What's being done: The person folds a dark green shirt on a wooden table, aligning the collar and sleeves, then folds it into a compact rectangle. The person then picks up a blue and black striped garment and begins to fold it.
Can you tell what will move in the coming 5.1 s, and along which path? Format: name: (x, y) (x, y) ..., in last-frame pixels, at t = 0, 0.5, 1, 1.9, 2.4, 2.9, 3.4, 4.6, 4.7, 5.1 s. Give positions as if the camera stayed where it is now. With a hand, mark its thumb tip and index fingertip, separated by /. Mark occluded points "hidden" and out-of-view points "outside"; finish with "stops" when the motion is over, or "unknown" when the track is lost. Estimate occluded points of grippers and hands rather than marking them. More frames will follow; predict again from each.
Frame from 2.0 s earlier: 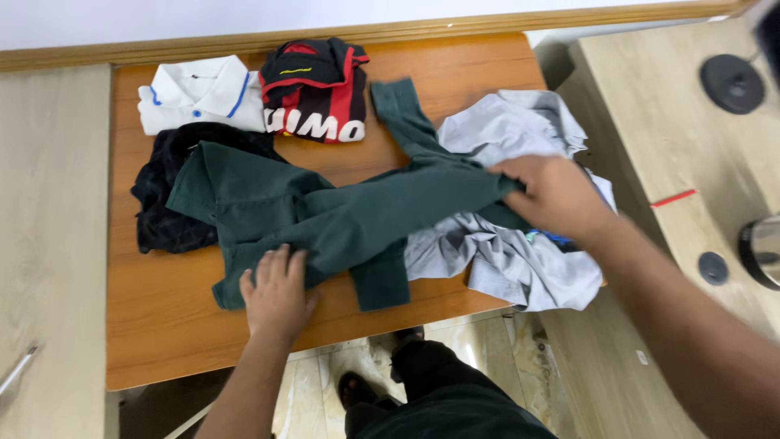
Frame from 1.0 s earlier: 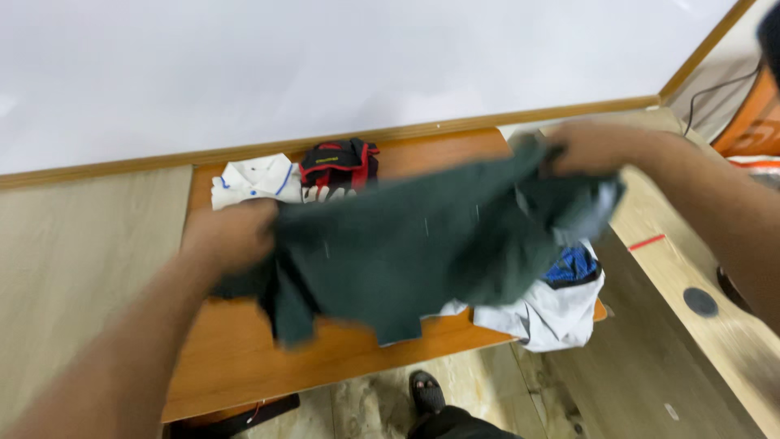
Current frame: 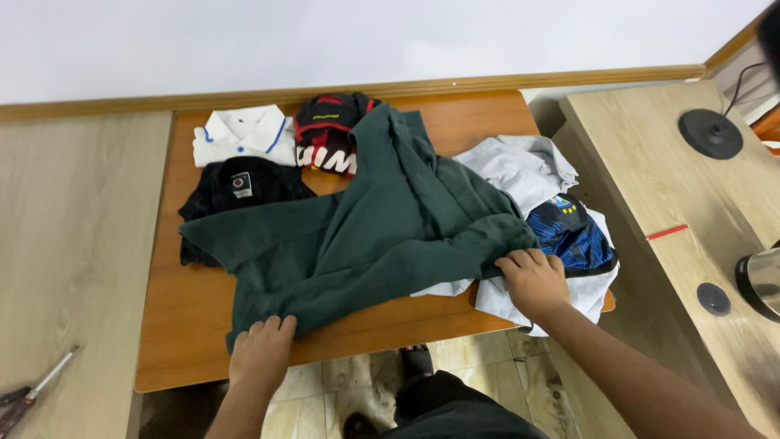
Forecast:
dark green button-up shirt: (378, 238) (372, 245) (370, 244) (371, 247) (371, 247) (380, 237) (385, 234) (361, 239) stops
left hand: (278, 343)/(287, 326) (250, 335)/(270, 304) (329, 310)/(311, 277) (313, 314)/(290, 289) (314, 303)/(294, 275) (362, 241)/(342, 226) (400, 213)/(398, 215) (379, 251)/(359, 236) (380, 255)/(364, 247) (374, 251)/(365, 248)
right hand: (510, 277)/(500, 264) (508, 287)/(496, 272) (451, 284)/(446, 250) (431, 206)/(435, 194) (431, 200)/(433, 191) (432, 187)/(438, 185) (429, 236)/(425, 238) (401, 264)/(410, 264) (401, 262)/(410, 266) (413, 263)/(399, 258)

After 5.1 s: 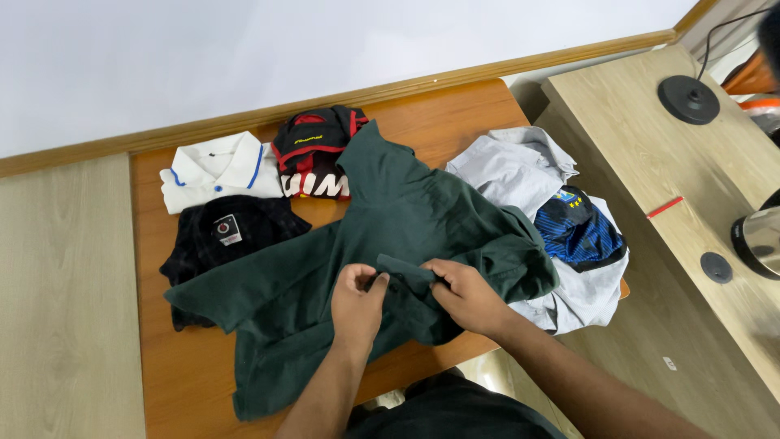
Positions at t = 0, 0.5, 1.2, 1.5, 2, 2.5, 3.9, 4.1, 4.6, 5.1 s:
dark green button-up shirt: (372, 262) (370, 264) (376, 267) (373, 265) (374, 267) (380, 270) (398, 269) stops
left hand: (386, 275)/(375, 272) (371, 277)/(369, 278) (299, 344)/(277, 343) (306, 334)/(298, 335) (276, 344)/(266, 351) (380, 346)/(351, 306) (388, 302)/(366, 276) (369, 312)/(347, 283) (291, 303)/(272, 266) (252, 282)/(241, 278)
right hand: (435, 284)/(418, 281) (424, 273)/(428, 266) (434, 300)/(435, 260) (450, 307)/(448, 266) (450, 276)/(458, 263) (458, 210)/(465, 179) (461, 221)/(468, 220) (483, 176)/(485, 188) (463, 201)/(449, 190) (480, 186)/(470, 184)

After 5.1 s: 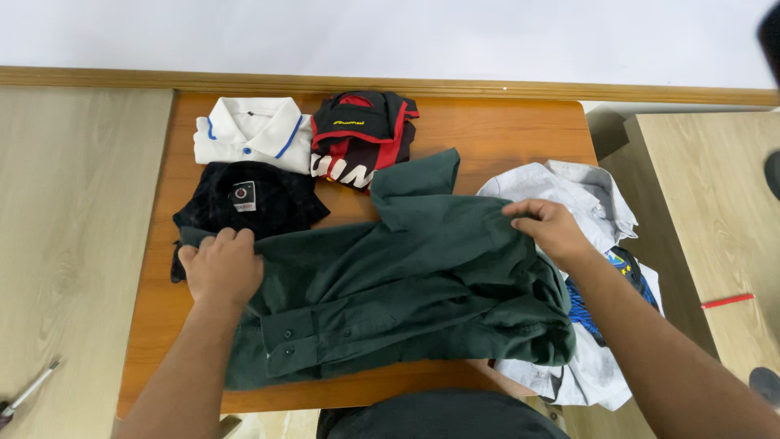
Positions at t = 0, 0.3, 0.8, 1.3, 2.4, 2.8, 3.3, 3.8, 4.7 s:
dark green button-up shirt: (396, 283) (389, 297) (392, 314) (388, 321) (394, 326) (398, 329) (396, 352) (400, 353) (399, 377)
left hand: (255, 257)/(245, 250) (236, 303)/(234, 290) (239, 344)/(241, 318) (286, 357)/(278, 315) (365, 399)/(362, 351) (378, 385)/(361, 347) (389, 272)/(385, 262) (431, 310)/(453, 285) (475, 306)/(445, 253)
right hand: (518, 224)/(508, 218) (546, 263)/(531, 262) (499, 277)/(502, 273) (471, 274)/(491, 233) (446, 263)/(448, 246) (446, 234)/(441, 235) (418, 360)/(404, 344) (493, 224)/(438, 247) (456, 271)/(449, 252)

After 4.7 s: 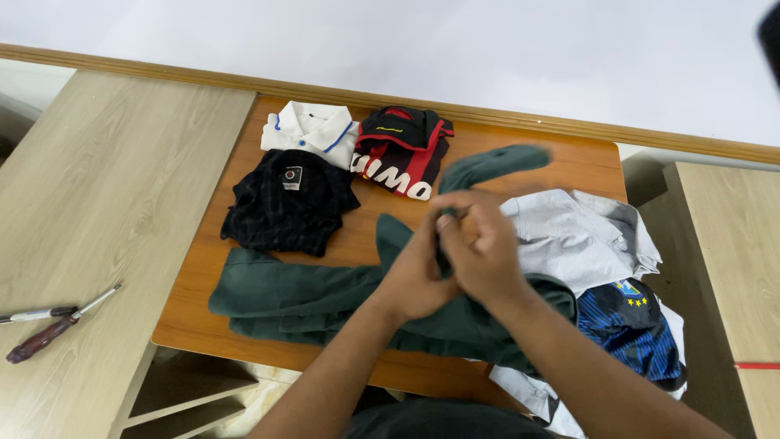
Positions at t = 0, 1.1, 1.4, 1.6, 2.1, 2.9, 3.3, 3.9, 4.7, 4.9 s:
dark green button-up shirt: (390, 305) (363, 300) (376, 299) (370, 299) (385, 302) (378, 283) (409, 286) (420, 292) (406, 267) (426, 262)
left hand: (462, 261)/(443, 217) (214, 270)/(210, 265) (227, 296)/(221, 286) (215, 288)/(197, 280) (272, 334)/(269, 286) (253, 266)/(240, 270) (339, 291)/(331, 266) (355, 290)/(318, 267) (350, 245)/(335, 232) (434, 302)/(432, 269)
right hand: (446, 222)/(442, 204) (439, 325)/(445, 280) (442, 324)/(446, 279) (443, 324)/(448, 279) (445, 325)/(450, 280) (424, 351)/(416, 298) (433, 363)/(415, 308) (430, 330)/(432, 297) (442, 354)/(430, 300) (443, 354)/(435, 309)

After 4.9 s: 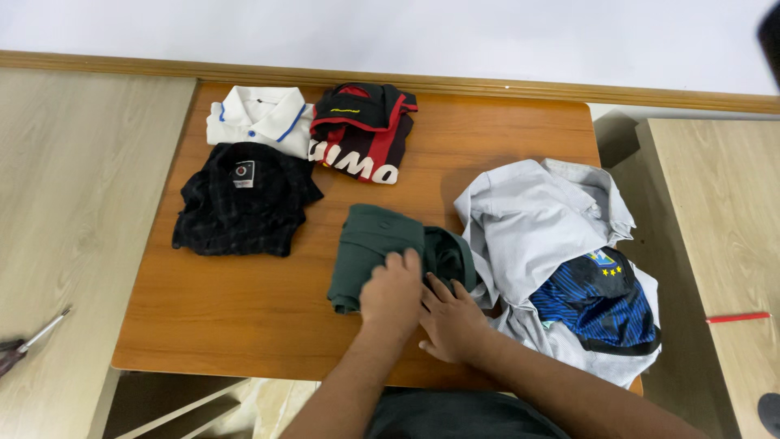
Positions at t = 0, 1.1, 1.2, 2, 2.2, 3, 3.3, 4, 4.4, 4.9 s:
dark green button-up shirt: (396, 254) (410, 283) (413, 285) (432, 246) (456, 221) (457, 297) (457, 310) (447, 329) (376, 323) (371, 327)
left hand: (408, 295)/(403, 261) (381, 278)/(345, 262) (387, 286)/(359, 277) (416, 275)/(404, 240) (425, 282)/(427, 234) (359, 233)/(350, 227) (391, 266)/(383, 256) (381, 274)/(395, 245) (297, 248)/(309, 228) (313, 276)/(330, 242)
right hand: (423, 345)/(411, 300) (429, 295)/(432, 257) (430, 297)/(433, 258) (451, 254)/(433, 268) (475, 245)/(430, 246) (487, 243)/(454, 231) (474, 250)/(444, 235) (472, 232)/(481, 184) (407, 254)/(388, 210) (463, 191)/(455, 183)

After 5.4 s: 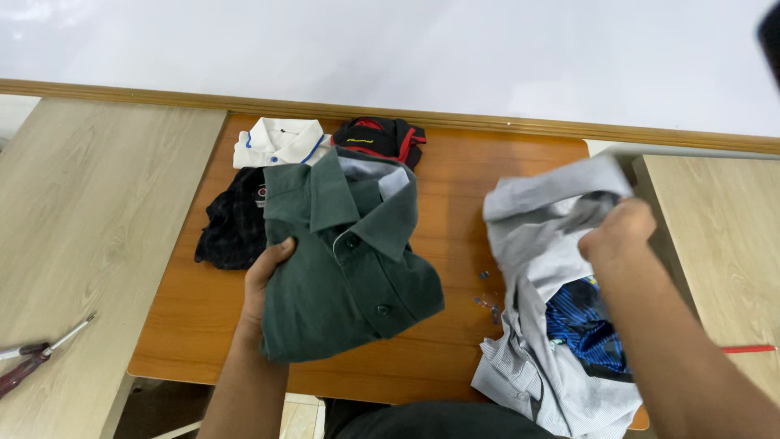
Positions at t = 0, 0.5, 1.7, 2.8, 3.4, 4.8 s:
dark green button-up shirt: (344, 262) (407, 261) (407, 267) (380, 215) (379, 216) (352, 197)
left hand: (292, 242)/(321, 230) (343, 232)/(365, 223) (338, 250)/(375, 247) (375, 239)/(343, 215) (366, 251)/(348, 222) (365, 232)/(343, 211)
right hand: (633, 186)/(639, 180) (456, 230)/(429, 229) (440, 229)/(433, 231) (402, 230)/(421, 213) (400, 230)/(415, 219) (421, 176)/(436, 166)

